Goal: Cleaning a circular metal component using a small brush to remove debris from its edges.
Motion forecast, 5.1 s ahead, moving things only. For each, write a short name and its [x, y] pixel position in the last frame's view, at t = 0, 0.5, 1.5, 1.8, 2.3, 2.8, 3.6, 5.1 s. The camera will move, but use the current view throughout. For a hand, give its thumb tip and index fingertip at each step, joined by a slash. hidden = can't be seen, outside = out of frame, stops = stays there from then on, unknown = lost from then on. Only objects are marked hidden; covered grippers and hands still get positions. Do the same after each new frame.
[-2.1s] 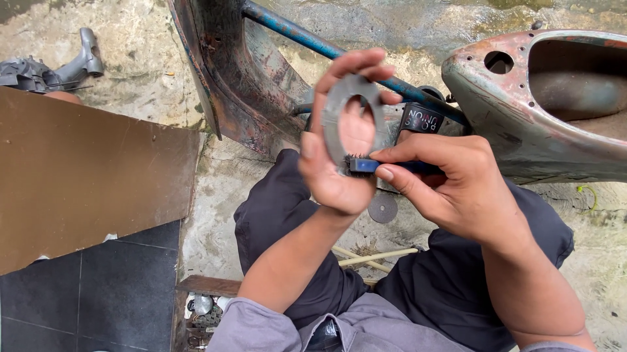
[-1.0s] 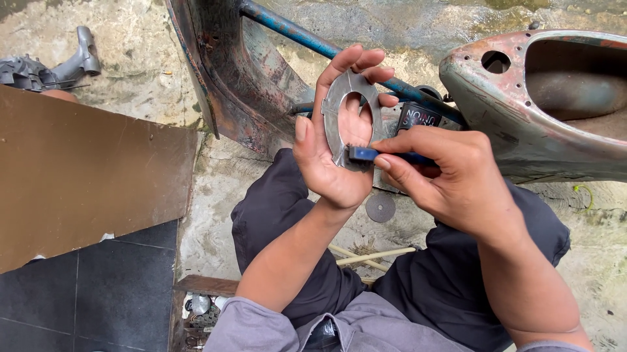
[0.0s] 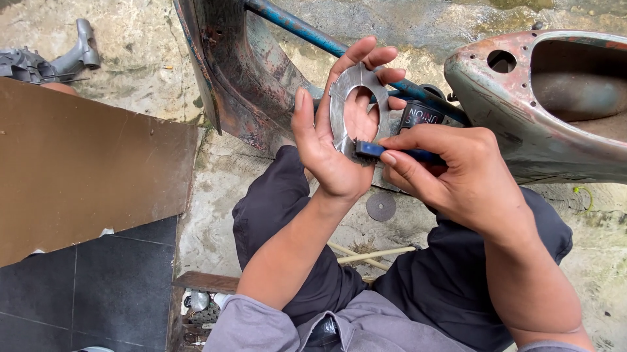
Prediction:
silver metal ring with tabs: [360, 113] [369, 110] [374, 115] [361, 113] [344, 108] [343, 107] [344, 102] [336, 104]
small blue-handled wire brush: [408, 154] [413, 148] [409, 143] [417, 150] [418, 141] [414, 145] [420, 137] [414, 153]
left hand: [301, 95]/[370, 40] [313, 78]/[386, 38] [322, 80]/[395, 44] [300, 79]/[377, 39] [285, 88]/[349, 36] [283, 90]/[344, 33] [282, 89]/[341, 39] [273, 96]/[329, 36]
right hand: [390, 161]/[388, 150] [393, 154]/[392, 143] [389, 149]/[391, 137] [401, 157]/[399, 143] [399, 148]/[397, 137] [396, 148]/[394, 137] [399, 143]/[399, 131] [396, 152]/[395, 141]

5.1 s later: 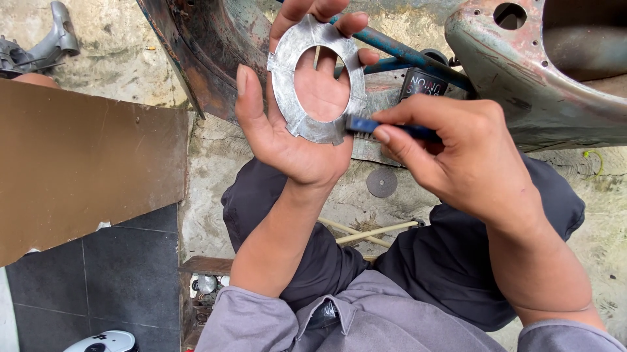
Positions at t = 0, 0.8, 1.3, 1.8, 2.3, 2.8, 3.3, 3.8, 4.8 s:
silver metal ring with tabs: [318, 80] [310, 80] [307, 79] stops
small blue-handled wire brush: [409, 131] [415, 118] [411, 122] [411, 119] [407, 126] [405, 125] [412, 120] [407, 126] [403, 130]
left hand: [246, 75]/outside [241, 78]/[290, 1] [235, 79]/[285, 2] [236, 79]/[281, 4] [233, 80]/[278, 7] stops
right hand: [389, 131]/[387, 119] [387, 124]/[389, 111] [386, 124]/[388, 111] [387, 120]/[389, 107] [382, 124]/[384, 111] [380, 125]/[381, 113] [384, 119]/[386, 106] [382, 125]/[383, 110] [380, 127]/[381, 115]

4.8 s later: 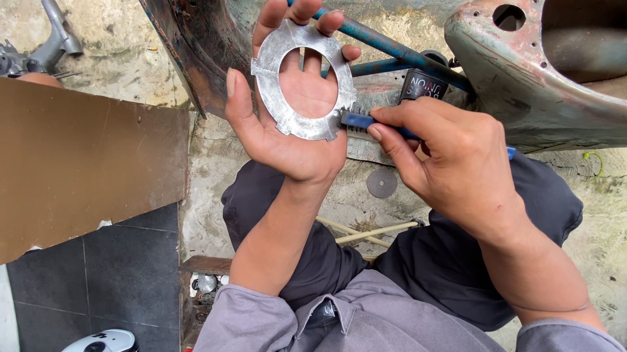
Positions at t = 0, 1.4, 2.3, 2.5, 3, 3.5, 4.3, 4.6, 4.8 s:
silver metal ring with tabs: [305, 80] [313, 79] [318, 80] [326, 81] [336, 81] [340, 82] [337, 80] [336, 75] [342, 73]
small blue-handled wire brush: [406, 131] [411, 130] [426, 118] [419, 133] [435, 112] [441, 112] [434, 117] [439, 106] [434, 89]
left hand: [236, 79]/[279, 4] [242, 75]/[291, 1] [246, 74]/[293, 18] [259, 66]/[308, 13] [276, 63]/[329, 16] [279, 65]/[328, 17] [273, 65]/[326, 7] [273, 59]/outside [280, 62]/[338, 1]
right hand: [382, 128]/[383, 116] [388, 126]/[389, 115] [397, 122]/[396, 109] [395, 131]/[393, 116] [406, 120]/[405, 104] [415, 117]/[413, 102] [406, 118]/[408, 104] [407, 108]/[412, 86] [391, 108]/[407, 69]

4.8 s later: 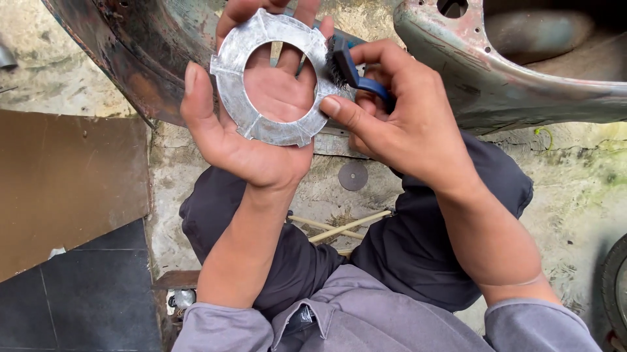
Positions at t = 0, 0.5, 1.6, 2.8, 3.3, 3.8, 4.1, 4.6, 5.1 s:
silver metal ring with tabs: [273, 78] [325, 50] [299, 52] [339, 16] [315, 10] [338, 11] [338, 20] [328, 21] [325, 18]
small blue-handled wire brush: [372, 86] [423, 59] [401, 63] [434, 48] [435, 46] [397, 99] [429, 68] [390, 94] [412, 72]
left hand: [201, 73]/[249, 5] [287, 105]/[231, 36] [466, 341]/[547, 323] [225, 27]/outside [218, 17]/outside [256, 11]/outside outside [270, 25]/outside [248, 19]/outside
right hand: [333, 109]/[344, 68] [389, 56]/[389, 71] [364, 62]/[362, 79] [390, 48]/[384, 52] [398, 89]/[426, 6] [385, 98]/[381, 72] [404, 68]/[407, 46] [374, 93]/[373, 76] [385, 82]/[384, 66]

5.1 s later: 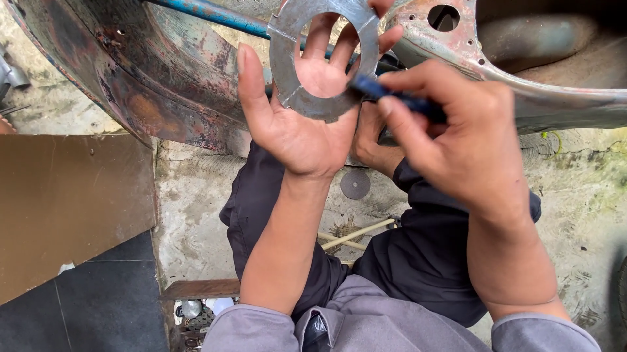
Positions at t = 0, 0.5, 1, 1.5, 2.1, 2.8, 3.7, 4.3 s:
silver metal ring with tabs: [324, 54] [326, 63] [323, 61] [327, 62] [347, 69] [338, 70] [306, 83] [299, 102]
small blue-handled wire brush: [413, 103] [414, 107] [391, 130] [389, 134] [394, 127] [400, 124] [396, 132] [400, 129]
left hand: [248, 56]/outside [263, 68]/outside [258, 59]/outside [270, 48]/outside [303, 50]/[340, 9] [303, 49]/[333, 3] [261, 122]/[276, 27] [289, 166]/[271, 59]
right hand: [386, 112]/[385, 96] [392, 110]/[390, 95] [374, 128]/[371, 110] [368, 141]/[362, 123] [377, 133]/[371, 120] [380, 135]/[374, 119] [374, 139]/[368, 126] [376, 135]/[372, 123]

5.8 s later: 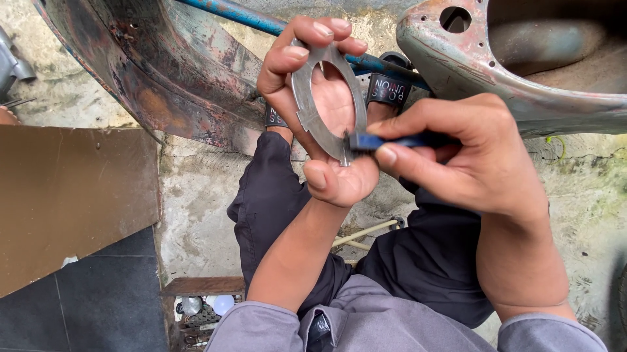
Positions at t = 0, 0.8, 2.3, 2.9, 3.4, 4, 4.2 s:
silver metal ring with tabs: [329, 101] [340, 98] [342, 92] [348, 89] [345, 86] [358, 80] [363, 80]
small blue-handled wire brush: [411, 142] [411, 137] [411, 131] [412, 126] [411, 128] stops
left hand: [315, 167]/[307, 57] [322, 157]/[325, 50] [309, 127]/[335, 33] [305, 108]/[338, 26] [288, 92]/[330, 26] [290, 67]/[357, 17] [301, 55]/[368, 18]
right hand: [390, 150]/[382, 135] [389, 152]/[387, 141] [391, 139]/[385, 122] [389, 135]/[388, 117] [392, 137]/[389, 118] [391, 140]/[386, 124] [394, 139]/[389, 125]

